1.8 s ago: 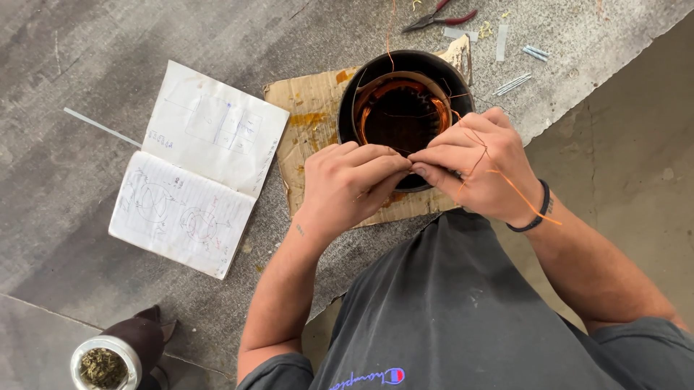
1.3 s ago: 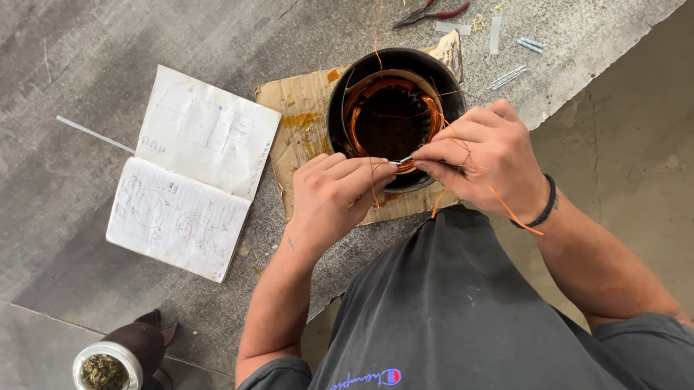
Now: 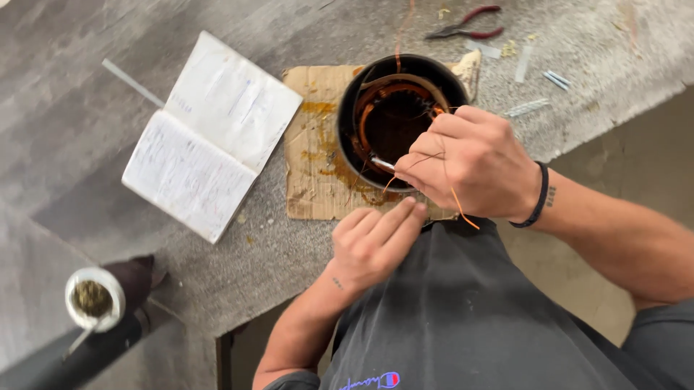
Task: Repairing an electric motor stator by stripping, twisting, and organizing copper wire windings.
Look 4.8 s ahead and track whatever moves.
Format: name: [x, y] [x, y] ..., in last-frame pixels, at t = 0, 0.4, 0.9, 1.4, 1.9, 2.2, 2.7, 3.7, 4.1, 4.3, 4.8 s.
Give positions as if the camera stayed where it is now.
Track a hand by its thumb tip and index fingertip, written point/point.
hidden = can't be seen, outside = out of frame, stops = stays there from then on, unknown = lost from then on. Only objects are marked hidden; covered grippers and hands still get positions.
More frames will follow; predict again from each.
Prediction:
left hand: [417, 216]/[420, 213] [445, 212]/[443, 212] [391, 224]/[379, 208] [395, 207]/[399, 205] [441, 217]/[446, 217] [393, 228]/[383, 212] [414, 222]/[409, 213] [394, 182]/[391, 175] [436, 226]/[434, 226] [443, 222]/[440, 233] [374, 238]/[359, 222]
right hand: [399, 162]/[414, 169] [389, 195]/[413, 200] [470, 204]/[457, 190] [450, 159]/[445, 163] [387, 217]/[397, 216] [474, 178]/[454, 178] [439, 164]/[439, 161] [452, 186]/[450, 184] [398, 190]/[406, 175] [381, 225]/[388, 214] outside

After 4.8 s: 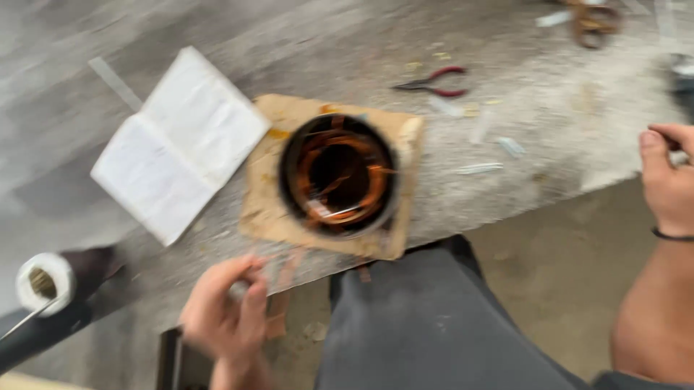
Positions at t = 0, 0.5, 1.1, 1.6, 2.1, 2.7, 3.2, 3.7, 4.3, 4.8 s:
blue-handled wire cutters: [683, 87] outside [414, 269] [352, 258] [352, 254] [343, 261] [333, 256] [331, 255] [341, 266] [515, 228]
copper wire offcuts: hidden hidden hidden hidden hidden [288, 287] hidden hidden [283, 247] [376, 237]
left hand: [261, 282]/[251, 264] [393, 305]/[373, 278] [365, 249]/[348, 242] [328, 251]/[326, 252] [325, 252]/[324, 254] [254, 264]/[256, 253] [308, 213]/[311, 209] [304, 221]/[307, 215] [290, 242]/[300, 240] [497, 192]/[481, 198]
right hand: [652, 134]/[654, 126] [685, 110]/outside [444, 291]/[412, 289] [378, 294]/[348, 286] [364, 290]/[351, 282] [368, 304]/[315, 274] [355, 309]/[313, 270] [354, 307]/[318, 276] [365, 312]/[325, 292] [519, 247]/[504, 220]

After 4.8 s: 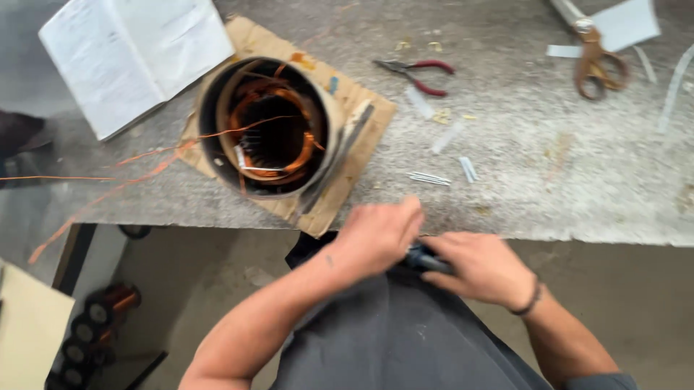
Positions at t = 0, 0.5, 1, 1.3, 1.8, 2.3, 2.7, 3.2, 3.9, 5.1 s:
motor stator with copper windings: [271, 128] [271, 128] [271, 128] [271, 128] [271, 128] [271, 128] [271, 128] [271, 128] [281, 130] [295, 131]
blue-handled wire cutters: [425, 258] [561, 164] [563, 147] [593, 155] [587, 154] outside [682, 168] hidden hidden hidden
copper wire offcuts: [297, 216] [369, 231] hidden hidden hidden [566, 151] [566, 151] [566, 151] hidden hidden
left hand: [420, 218]/[406, 218] [363, 242]/[361, 257] [387, 245]/[399, 252] [453, 254]/[481, 244] [567, 137]/[579, 117] [626, 149]/[593, 134] [453, 277]/[472, 264] [197, 202]/[201, 194] [205, 163]/[214, 163] [230, 153]/[210, 146]
right hand: [426, 276]/[425, 246] [539, 176]/[580, 154] [529, 183]/[555, 157] [477, 252]/[468, 237] [552, 177]/[604, 139] [670, 178]/outside [645, 177]/outside [572, 220]/[587, 208] [205, 175]/[217, 172] [226, 183]/[241, 173]

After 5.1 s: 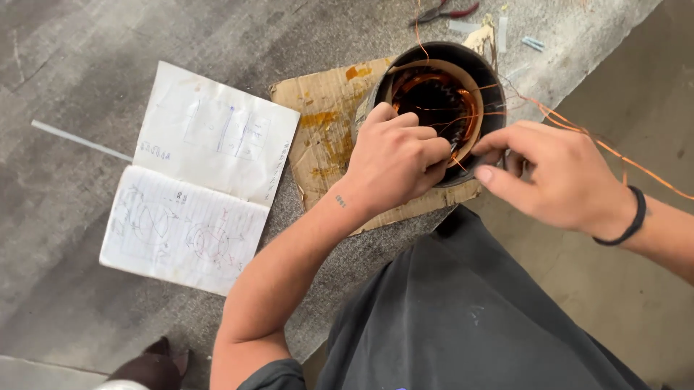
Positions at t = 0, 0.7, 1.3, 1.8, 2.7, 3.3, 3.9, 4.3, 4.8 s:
right hand: [483, 169]/[479, 156] [464, 160]/[468, 148] [455, 166]/[456, 173] [465, 168]/[477, 129] [464, 144]/[478, 183] [478, 129]/[469, 167] [515, 143]/[510, 170] [464, 156]/[475, 173] [481, 134]/[495, 182]

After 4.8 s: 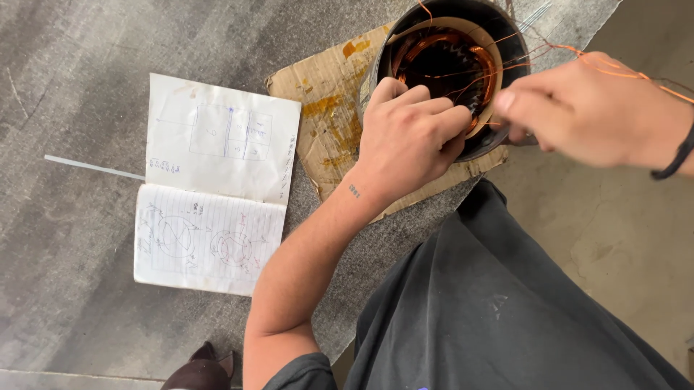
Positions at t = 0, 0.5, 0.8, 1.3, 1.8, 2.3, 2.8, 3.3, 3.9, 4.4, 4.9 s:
motor stator with copper windings: [450, 78] [451, 77] [455, 76] [451, 78] [458, 78] [459, 79] [458, 78] [469, 66] [464, 68] [456, 68] [463, 67]
left hand: [457, 125]/[441, 136] [457, 124]/[442, 136] [460, 122]/[441, 136] [455, 121]/[437, 137] [461, 123]/[445, 134] [460, 121]/[446, 135] [464, 119]/[453, 133] [462, 126]/[463, 120] [487, 119]/[476, 114] [461, 121]/[446, 123] [472, 128]/[457, 124]
right hand: [503, 95]/[525, 148] [516, 112]/[524, 115] [496, 101]/[507, 145] [533, 95]/[546, 123] [515, 124]/[526, 137] [507, 109]/[507, 145] [538, 94]/[530, 118] [485, 114]/[480, 105] [477, 108]/[474, 95] [481, 113]/[483, 101] [492, 119]/[498, 91]

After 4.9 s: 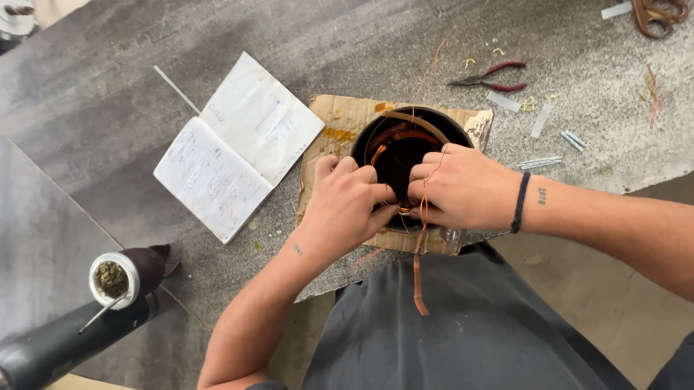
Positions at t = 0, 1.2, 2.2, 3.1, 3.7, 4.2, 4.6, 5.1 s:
motor stator with copper windings: [412, 167] [415, 146] [416, 152] [419, 155] [421, 157] [411, 170] [407, 172] [413, 169]
left hand: [394, 211]/[388, 202] [400, 202]/[394, 191] [402, 206]/[395, 194] [391, 193]/[390, 187] [384, 173]/[383, 167] [380, 180]/[382, 165] [314, 139]/[319, 117] [371, 115]/[424, 106]
right hand: [412, 214]/[430, 198] [513, 193]/[518, 203] [510, 191]/[513, 201] [512, 187]/[518, 200] [514, 183]/[517, 196] [468, 225]/[473, 228] [474, 244]/[471, 244] [444, 233]/[478, 215]

